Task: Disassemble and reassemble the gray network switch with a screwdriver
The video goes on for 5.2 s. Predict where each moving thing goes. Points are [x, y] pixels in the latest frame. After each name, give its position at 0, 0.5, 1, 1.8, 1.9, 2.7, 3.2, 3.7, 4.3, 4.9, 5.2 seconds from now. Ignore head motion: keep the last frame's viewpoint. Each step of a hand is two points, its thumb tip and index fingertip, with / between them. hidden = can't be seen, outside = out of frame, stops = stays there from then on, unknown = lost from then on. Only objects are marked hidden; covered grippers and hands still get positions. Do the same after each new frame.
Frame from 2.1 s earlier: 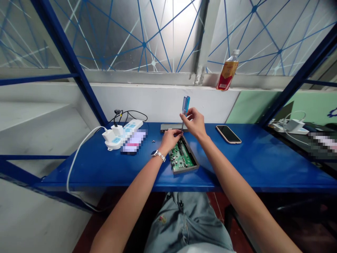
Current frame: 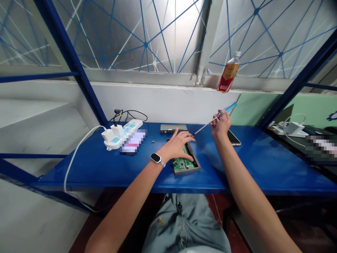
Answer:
blue-handled screwdriver: [217, 117] [212, 119] [188, 121] [181, 124] [184, 122] [191, 122] [190, 122] [190, 122] [186, 120] [178, 116] [178, 116]
left hand: [194, 161]/[196, 145] [198, 163]/[200, 159] stops
right hand: [222, 107]/[219, 112] [215, 110]/[213, 114] [189, 115]/[188, 118] [181, 120]/[181, 121] [184, 118]/[184, 120] [188, 117]/[188, 120] [188, 120]/[187, 121] [186, 121]/[186, 122] [181, 118]/[182, 120] [173, 114]/[176, 117] [171, 114]/[175, 117]

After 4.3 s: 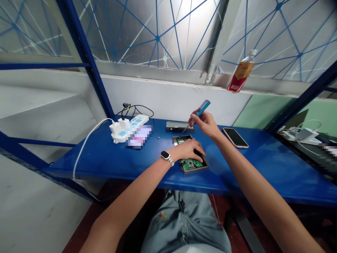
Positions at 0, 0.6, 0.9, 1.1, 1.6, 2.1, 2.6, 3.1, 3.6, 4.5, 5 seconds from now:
blue-handled screwdriver: [195, 117] [188, 113] [187, 112] [185, 113] stops
left hand: [203, 163]/[205, 157] [203, 163]/[205, 158] [203, 163]/[205, 159] [203, 163]/[205, 158] [202, 163]/[205, 158] [202, 162]/[205, 158] [202, 162]/[205, 158] [202, 162]/[205, 158] [202, 162]/[205, 159] [202, 156]/[200, 151] [181, 136]/[179, 132]
right hand: [191, 115]/[191, 117] [183, 110]/[185, 114] [181, 110]/[184, 114] [178, 118]/[180, 116] [177, 120]/[182, 123] [176, 125]/[179, 128] [177, 124]/[180, 127] [177, 125]/[182, 127] [178, 125]/[178, 125] [176, 124]/[181, 129] [175, 123]/[183, 128]

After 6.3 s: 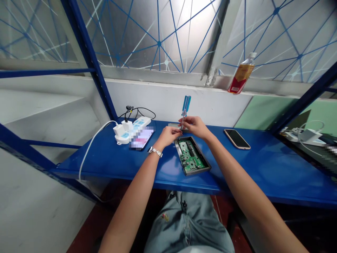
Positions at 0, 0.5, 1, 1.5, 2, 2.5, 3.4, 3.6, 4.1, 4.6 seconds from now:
blue-handled screwdriver: [184, 115] [184, 115] [184, 114] [183, 115] [182, 115] [183, 114] [186, 114] [191, 113] [222, 118] [229, 123]
left hand: [182, 134]/[182, 134] [185, 135]/[179, 134] [182, 134]/[183, 134] [184, 135]/[183, 134] [183, 134]/[183, 135] [183, 134]/[185, 134] [183, 134]/[185, 135] [184, 135]/[185, 136] [195, 137]/[186, 138] [201, 154]/[200, 152]
right hand: [181, 124]/[179, 123] [179, 122]/[185, 125] [183, 116]/[180, 113] [178, 117]/[186, 119] [179, 116]/[178, 118] [179, 114]/[187, 120] [181, 114]/[182, 118] [186, 113]/[186, 113] [226, 110]/[222, 114] [235, 117]/[230, 118]

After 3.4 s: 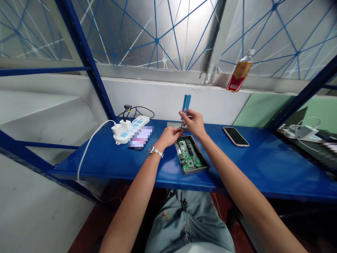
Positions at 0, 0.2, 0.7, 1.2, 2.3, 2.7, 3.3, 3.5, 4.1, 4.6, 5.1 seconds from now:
blue-handled screwdriver: [185, 112] [190, 111] [221, 116] [228, 121] [212, 124] [204, 127] [206, 128] stops
open gray network switch with green circuit board: [191, 155] [191, 155] [191, 155] [191, 151] [187, 147] stops
left hand: [182, 133]/[184, 133] [183, 133]/[184, 135] [194, 135]/[186, 136] [200, 152]/[199, 150] [165, 136]/[170, 134] [160, 138]/[162, 136] [163, 133]/[165, 135] [175, 123]/[173, 125] [180, 124]/[178, 128] stops
right hand: [180, 112]/[181, 116] [185, 111]/[185, 112] [225, 108]/[221, 112] [233, 115]/[229, 116] [216, 116]/[215, 121] [204, 123]/[205, 126] [208, 122]/[209, 125] [211, 121]/[210, 125] stops

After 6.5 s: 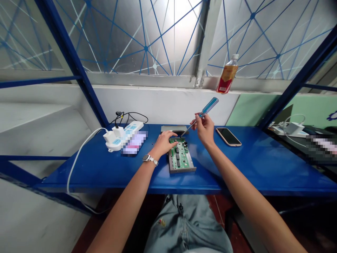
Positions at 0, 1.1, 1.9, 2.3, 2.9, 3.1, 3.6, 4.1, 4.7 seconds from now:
blue-handled screwdriver: [201, 115] [189, 110] [185, 116] stops
left hand: [177, 142]/[179, 138] [178, 140]/[179, 137] [173, 141]/[176, 137] [171, 141]/[176, 137] [185, 135]/[183, 133] stops
right hand: [196, 115]/[196, 116] [185, 112]/[186, 118] [181, 118]/[183, 122] [182, 119]/[183, 124] [182, 125]/[182, 126] [182, 124]/[184, 127] [182, 126]/[180, 127] [181, 126]/[180, 126] [180, 126]/[182, 127]

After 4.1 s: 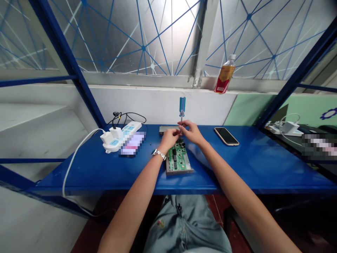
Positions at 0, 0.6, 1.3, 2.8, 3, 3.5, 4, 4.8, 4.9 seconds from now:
right hand: [179, 126]/[178, 126] [179, 126]/[181, 127] [179, 125]/[183, 128] [178, 117]/[179, 118] [176, 116]/[181, 119] [180, 117]/[183, 119] [180, 116]/[185, 118] [180, 117]/[180, 117] [181, 115]/[181, 115]

